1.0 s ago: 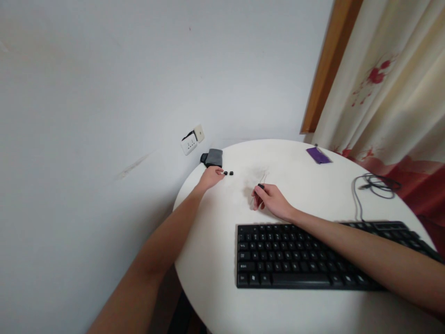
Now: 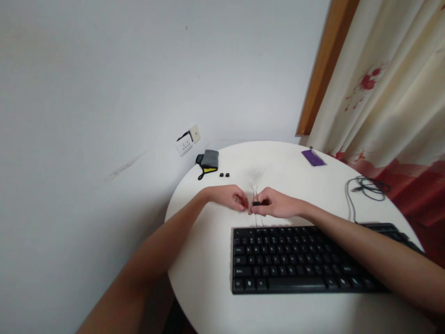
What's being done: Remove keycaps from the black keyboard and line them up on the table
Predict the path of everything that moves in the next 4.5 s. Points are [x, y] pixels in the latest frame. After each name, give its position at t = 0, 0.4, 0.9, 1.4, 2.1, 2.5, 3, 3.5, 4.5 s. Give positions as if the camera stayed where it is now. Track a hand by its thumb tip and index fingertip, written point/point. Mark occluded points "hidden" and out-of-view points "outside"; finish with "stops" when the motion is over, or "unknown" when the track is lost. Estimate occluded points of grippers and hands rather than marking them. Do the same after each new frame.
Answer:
wire keycap puller with black handle: [257, 203] [259, 218] [260, 189] [274, 176] [274, 179] [270, 182] [277, 177] [267, 184] [240, 175]
black keycap: hidden [258, 230] [257, 212] [260, 187] [258, 190] [259, 187] [257, 184] [255, 184] [235, 177]
left hand: [244, 212]/[247, 211] [245, 230]/[250, 226] [253, 216]/[255, 213] [260, 191]/[263, 187] [259, 193]/[263, 190] [260, 193]/[265, 186] [257, 188]/[260, 180] [258, 188]/[255, 183] [220, 165]/[219, 169]
right hand: [252, 212]/[260, 218] [256, 224]/[261, 232] [252, 189]/[256, 205] [266, 174]/[265, 183] [266, 175]/[265, 183] [271, 177]/[268, 180] [280, 171]/[275, 174] [259, 187]/[256, 183] [237, 179]/[240, 179]

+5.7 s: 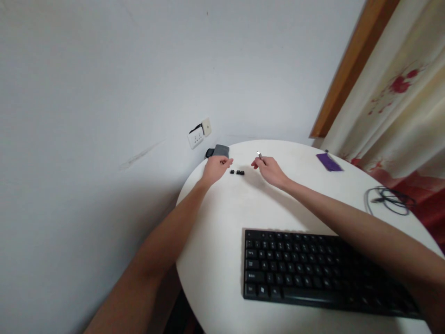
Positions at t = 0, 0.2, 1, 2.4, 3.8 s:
wire keycap puller with black handle: [261, 159] [273, 178] [283, 214] [298, 190] [291, 195]
left hand: [232, 160]/[231, 166] [239, 164]/[237, 170] [252, 175]/[249, 179] [280, 201]/[284, 200] [283, 203]/[287, 201]
right hand: [256, 159]/[251, 167] [270, 166]/[262, 179] [273, 221]/[277, 232] [287, 184]/[280, 195] [285, 189]/[283, 196]

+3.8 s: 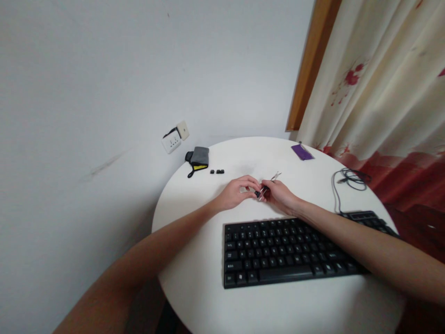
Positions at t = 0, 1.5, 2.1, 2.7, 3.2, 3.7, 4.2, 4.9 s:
wire keycap puller with black handle: [266, 187] [266, 187] [240, 171] [233, 168] [231, 168] [232, 168] [246, 165] [267, 209]
black keycap: [258, 194] [253, 188] [234, 177] [227, 172] stops
left hand: [258, 196]/[261, 193] [253, 189]/[250, 191] [206, 156]/[208, 160] [221, 174]/[220, 162] [220, 174]/[219, 161] [221, 174]/[219, 162] [213, 161]/[215, 160] [250, 202]/[250, 206]
right hand: [261, 183]/[259, 190] [254, 192]/[254, 191] [237, 179]/[237, 178] [230, 174]/[231, 173] [228, 174]/[229, 173] [228, 174]/[229, 173] [243, 153]/[238, 165] [257, 216]/[264, 225]

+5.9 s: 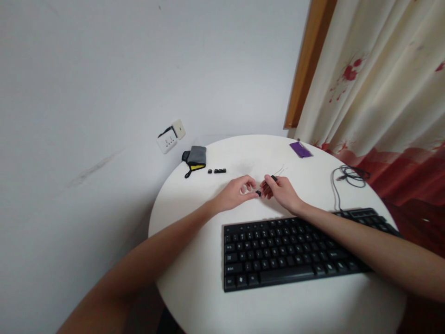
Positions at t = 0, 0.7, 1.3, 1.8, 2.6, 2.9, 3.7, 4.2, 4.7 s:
wire keycap puller with black handle: [274, 179] [272, 181] [273, 180] [270, 186] [267, 175] [249, 169] [233, 166] stops
black keycap: [259, 193] [258, 193] [258, 195] [254, 186] [252, 177] [240, 174] [228, 171] stops
left hand: [258, 196]/[256, 189] [257, 196]/[264, 192] [258, 197]/[265, 197] [257, 191]/[256, 186] [227, 160]/[235, 162] [202, 150]/[211, 152] [195, 149]/[205, 153] [197, 150]/[207, 154] [198, 150]/[207, 154]
right hand: [264, 174]/[262, 188] [262, 178]/[258, 189] [264, 176]/[261, 191] [258, 187]/[255, 185] [253, 180]/[254, 179] [243, 176]/[243, 175] [231, 173]/[232, 172] stops

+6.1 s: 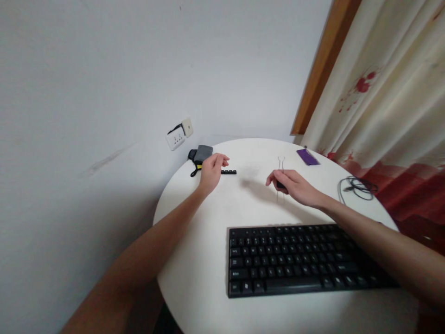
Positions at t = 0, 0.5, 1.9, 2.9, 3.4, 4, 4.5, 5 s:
wire keycap puller with black handle: [281, 185] [286, 210] [284, 187] [284, 189] [283, 194] [262, 175] [247, 168] [246, 168]
black keycap: hidden hidden [271, 203] [266, 192] [268, 194] [254, 181] [242, 172] [241, 172]
left hand: [222, 155]/[228, 161] [264, 198]/[264, 204] [270, 208]/[275, 205] [267, 195]/[268, 192] [268, 198]/[265, 193] [217, 152]/[227, 162] [212, 152]/[222, 161] [214, 153]/[223, 162]
right hand: [274, 171]/[268, 187] [276, 219]/[277, 226] [275, 183]/[271, 198] [274, 187]/[270, 198] [266, 198]/[266, 194] [257, 184]/[257, 182] [243, 175]/[243, 173] [243, 175]/[241, 173]

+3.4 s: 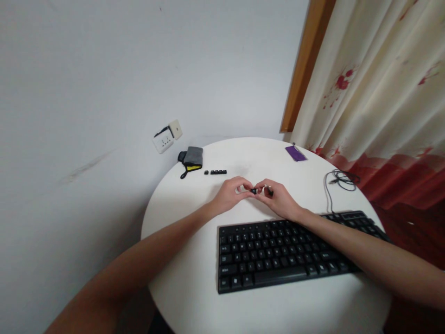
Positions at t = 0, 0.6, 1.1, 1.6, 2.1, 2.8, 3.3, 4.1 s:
wire keycap puller with black handle: [270, 190] [251, 174] [237, 167] [236, 168] [237, 168] [262, 154] [255, 166] [250, 202]
black keyboard: [298, 247] [298, 247] [298, 247] [298, 247] [298, 247] [298, 247] [295, 246] [268, 240]
black keycap: [254, 191] [244, 180] [232, 172] stops
left hand: [255, 195]/[253, 190] [204, 153]/[215, 162] [198, 153]/[211, 162] [200, 154]/[211, 163] [201, 154]/[212, 163] [256, 224]/[256, 224] [253, 220]/[257, 223] [232, 221]/[233, 219]
right hand: [253, 196]/[254, 192] [247, 182]/[247, 181] [234, 175]/[234, 173] [233, 175]/[232, 172] [233, 176]/[232, 173] [256, 154]/[251, 161] [250, 154]/[244, 165] [239, 207]/[246, 216]

